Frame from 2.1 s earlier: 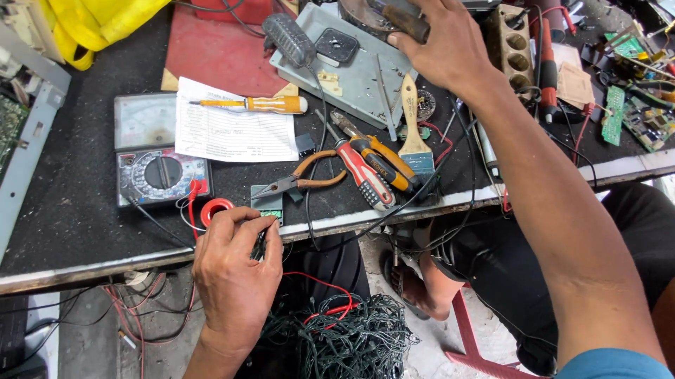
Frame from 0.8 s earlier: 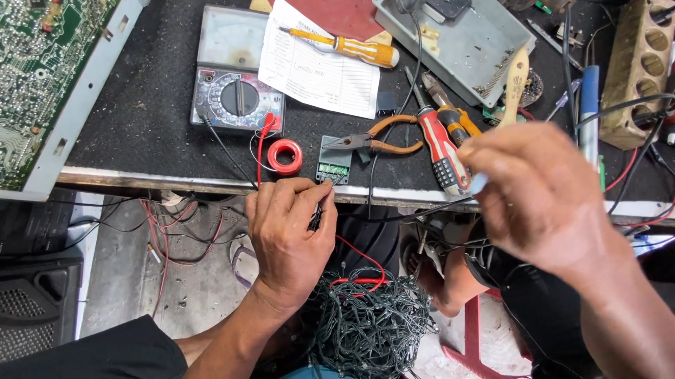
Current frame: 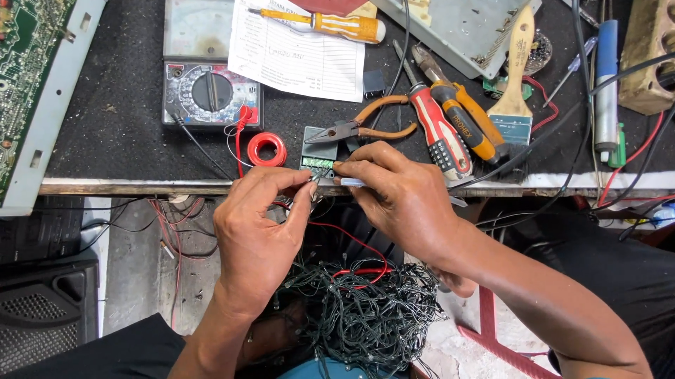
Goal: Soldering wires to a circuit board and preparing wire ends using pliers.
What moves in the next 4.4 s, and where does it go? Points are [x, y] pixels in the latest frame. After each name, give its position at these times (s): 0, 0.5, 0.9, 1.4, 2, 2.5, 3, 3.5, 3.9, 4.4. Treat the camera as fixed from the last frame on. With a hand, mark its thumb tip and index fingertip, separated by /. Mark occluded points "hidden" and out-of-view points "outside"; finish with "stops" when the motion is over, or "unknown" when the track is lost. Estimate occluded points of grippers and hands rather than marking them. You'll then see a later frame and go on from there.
left hand: [310, 183]/[309, 179] [309, 189]/[311, 180] [317, 191]/[323, 185] [321, 201]/[330, 191] [315, 184]/[321, 180] [312, 177]/[316, 168] [307, 165]/[309, 155] [301, 156]/[302, 150] stops
right hand: [359, 185]/[338, 168] [350, 181]/[336, 168] [351, 181]/[337, 168] [346, 175]/[337, 163] [334, 182]/[339, 166] [346, 176]/[340, 170] [359, 175]/[340, 165] stops

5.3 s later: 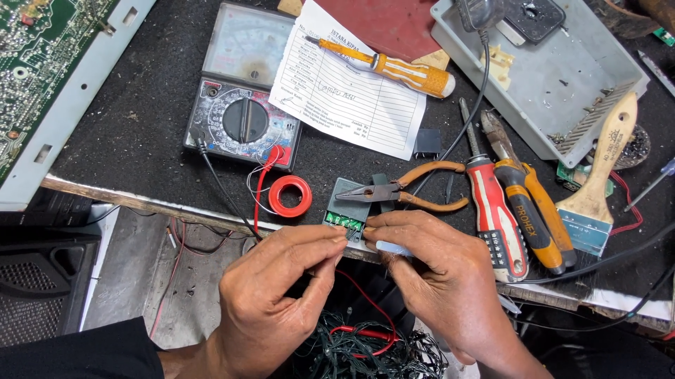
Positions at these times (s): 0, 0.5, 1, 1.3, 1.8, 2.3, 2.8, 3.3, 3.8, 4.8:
translucent glue stick: [392, 248] [390, 247] [417, 230] [417, 228] [406, 235] [405, 179] [382, 163] [386, 168] [389, 167] [511, 166]
orange-handled needle-nose pliers: [401, 191] [401, 191] [395, 164] [393, 167] [381, 180] [369, 168] [358, 158] [358, 163] [359, 162] [379, 186]
small green circuit board in plastic case: [347, 213] [344, 213] [340, 214] [339, 220] [338, 224] [338, 220] [331, 198] [331, 199] [336, 195] [335, 204]
left hand: [338, 250]/[343, 244] [343, 269]/[348, 249] [328, 273]/[339, 256] [311, 287]/[326, 275] [286, 307]/[286, 295] [322, 265]/[321, 259] [311, 247]/[322, 237] [322, 256]/[331, 251] [327, 235]/[337, 230] [329, 237]/[336, 229]
right hand: [388, 247]/[368, 239] [378, 244]/[366, 237] [393, 221]/[401, 166] [390, 218]/[390, 182] [371, 227]/[370, 197] [369, 187]/[369, 176] [348, 179]/[354, 158] [346, 183]/[359, 163] [350, 183]/[366, 167] [435, 160]/[444, 154]

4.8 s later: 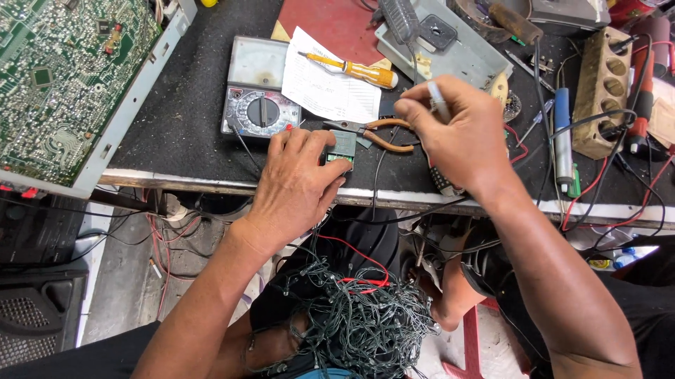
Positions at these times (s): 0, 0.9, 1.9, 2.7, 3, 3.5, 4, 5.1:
translucent glue stick: [439, 102] [401, 126] [346, 172] [359, 145] [349, 162] [377, 149] [427, 132] [381, 198]
orange and black cutting pliers: [448, 137] [448, 137] [448, 137] [448, 137] [448, 137] [448, 137] [448, 137] [379, 178]
right hand: [398, 107]/[403, 103] [396, 140]/[383, 136] [367, 175]/[353, 166] [376, 156]/[358, 154] [373, 170]/[358, 166] [399, 161]/[376, 139] [429, 141]/[442, 120] [389, 201]/[376, 173]

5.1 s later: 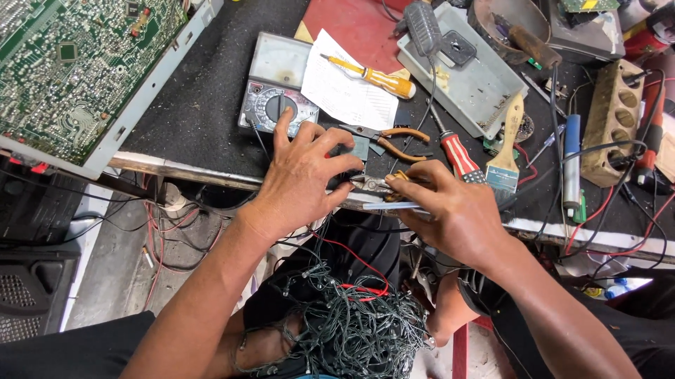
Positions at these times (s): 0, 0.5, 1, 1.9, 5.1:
translucent glue stick: [392, 205] [369, 207] [364, 207] [372, 208] hidden
orange and black cutting pliers: [392, 185] [378, 183] [384, 179] [386, 181] [372, 194]
small green circuit board in plastic case: [356, 153] [355, 152] [356, 152] [358, 151] [337, 165]
tangled bundle of dark green string lights: [361, 331] [361, 331] [361, 331] [361, 331] [337, 335]
left hand: [351, 186]/[358, 168] [343, 198]/[359, 167] [342, 194]/[359, 167] [353, 199]/[361, 159] unknown
right hand: [400, 209]/[390, 180] [391, 206]/[372, 179] [389, 198]/[372, 180] [393, 210]/[374, 175] [358, 371]/[364, 358]

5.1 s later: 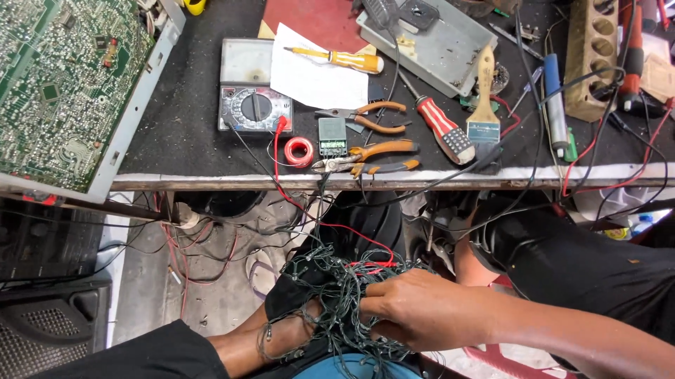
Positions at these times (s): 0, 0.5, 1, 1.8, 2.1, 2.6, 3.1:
translucent glue stick: hidden hidden [237, 343] [290, 295] [284, 288] [219, 280] [201, 279]
yellowish lighter: hidden hidden hidden [333, 260] [311, 273] [255, 257] [240, 273]
tangled bundle of dark green string lights: [353, 300] [362, 314] stops
right hand: [375, 331]/[380, 320] [288, 347]/[266, 344] outside [294, 274]/[289, 270] [280, 283]/[276, 282] [247, 258]/[233, 260] [233, 282]/[244, 271]

